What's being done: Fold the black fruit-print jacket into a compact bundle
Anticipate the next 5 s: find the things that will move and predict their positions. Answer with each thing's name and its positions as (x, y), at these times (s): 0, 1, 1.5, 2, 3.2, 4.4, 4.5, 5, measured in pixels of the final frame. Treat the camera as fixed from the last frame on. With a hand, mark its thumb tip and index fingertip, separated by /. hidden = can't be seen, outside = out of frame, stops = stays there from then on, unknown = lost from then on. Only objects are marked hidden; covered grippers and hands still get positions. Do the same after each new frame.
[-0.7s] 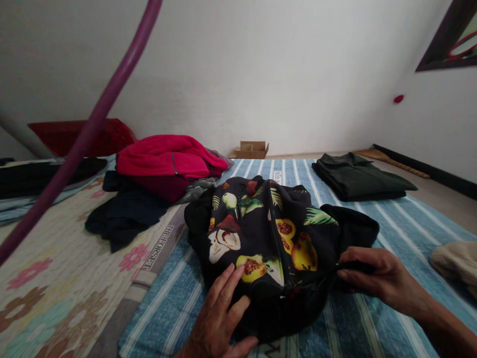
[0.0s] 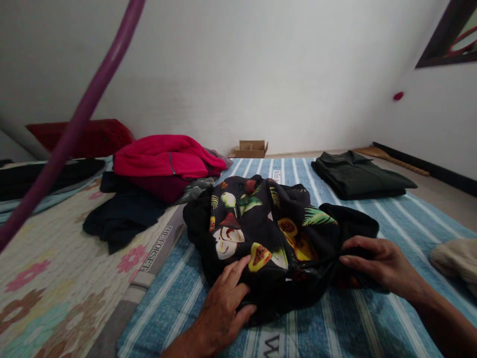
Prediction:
black fruit-print jacket: (272, 244) (268, 242) (271, 237) (277, 163) (267, 182) (275, 224) (274, 223) (279, 216)
left hand: (247, 306)/(249, 302) (207, 254)/(208, 264) (183, 281)/(202, 252) (235, 109)/(228, 101) unknown
right hand: (343, 261)/(341, 258) (355, 284)/(347, 270) unknown

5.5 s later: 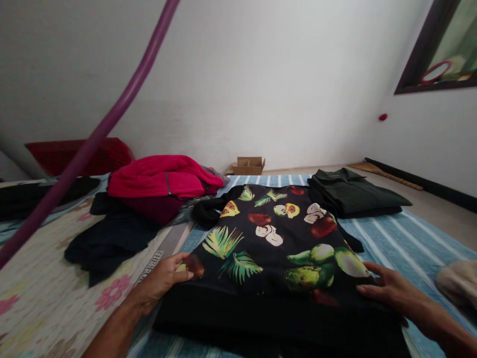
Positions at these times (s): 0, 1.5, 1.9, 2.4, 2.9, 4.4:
black fruit-print jacket: (274, 261) (275, 249) (272, 238) (271, 234) (272, 227) (273, 228)
left hand: (195, 276)/(200, 269) (279, 297)/(274, 265) (281, 235)/(273, 219) (275, 221)/(264, 213) (273, 204)/(264, 198) (285, 193)/(282, 191)
right hand: (354, 285)/(345, 267) (304, 283)/(298, 260) (284, 253)/(285, 234) (284, 236)/(292, 224) (281, 210)/(288, 204) (282, 209)/(288, 203)

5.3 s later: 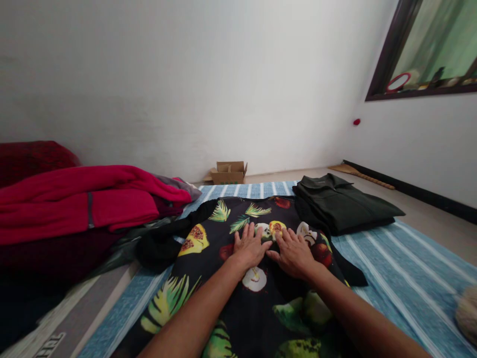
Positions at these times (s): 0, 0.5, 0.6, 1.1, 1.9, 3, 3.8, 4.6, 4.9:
black fruit-print jacket: (257, 275) (255, 304) (254, 319) (259, 336) (263, 342) (258, 346) (258, 316) (249, 295) (241, 290)
left hand: (269, 242)/(260, 229) (275, 267)/(264, 247) (277, 284)/(266, 259) (285, 352)/(277, 306) outside/(302, 307) outside/(307, 316) (353, 298)/(330, 282) (330, 329)/(334, 319) (323, 316)/(314, 318)
right hand: (267, 251)/(276, 234) (273, 287)/(281, 258) (276, 303)/(283, 267) outside/(282, 334) (378, 332)/(374, 311) outside outside (342, 268)/(347, 262) (336, 250)/(336, 253)

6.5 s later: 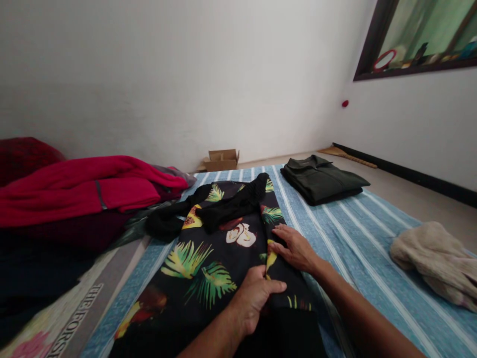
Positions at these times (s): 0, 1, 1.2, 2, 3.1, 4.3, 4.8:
black fruit-print jacket: (227, 261) (233, 267) (232, 269) (225, 265) (225, 265) (225, 265) (224, 242)
left hand: (286, 285)/(283, 273) (283, 298)/(271, 271) (281, 299)/(269, 271) (273, 263)/(269, 253) (271, 263)/(270, 253) (273, 261)/(271, 256) (266, 240)/(268, 240)
right hand: (270, 245)/(268, 234) (285, 243)/(277, 244) (269, 271)/(263, 258) (268, 275)/(262, 258) (273, 277)/(266, 268) (276, 260)/(270, 264) (263, 213)/(261, 209)

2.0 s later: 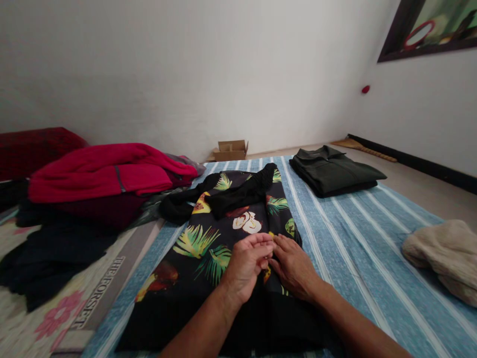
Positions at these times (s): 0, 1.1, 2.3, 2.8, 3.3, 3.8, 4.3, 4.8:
black fruit-print jacket: (231, 254) (231, 254) (231, 254) (229, 227) (233, 209) (235, 206) (232, 204) (228, 202)
left hand: (274, 248)/(271, 239) (273, 249)/(273, 240) (275, 247)/(274, 243) (270, 227)/(271, 227) (266, 171)/(265, 169) (272, 163)/(269, 164) (271, 167)/(268, 165) (274, 175)/(277, 171)
right hand: (270, 259)/(265, 244) (274, 261)/(268, 253) (278, 246)/(272, 249) (268, 201)/(266, 198) (256, 205)/(260, 194) stops

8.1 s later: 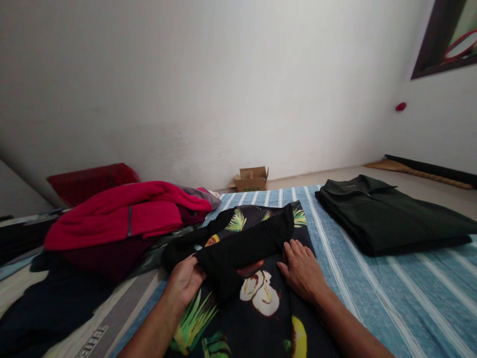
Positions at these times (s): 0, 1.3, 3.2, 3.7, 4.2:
black fruit-print jacket: (242, 280) (247, 284) (246, 307) (244, 308) (242, 315)
right hand: (280, 262)/(285, 244) (281, 263)/(285, 244) (286, 255)/(287, 244) (287, 259)/(287, 244) (288, 260)/(288, 244)

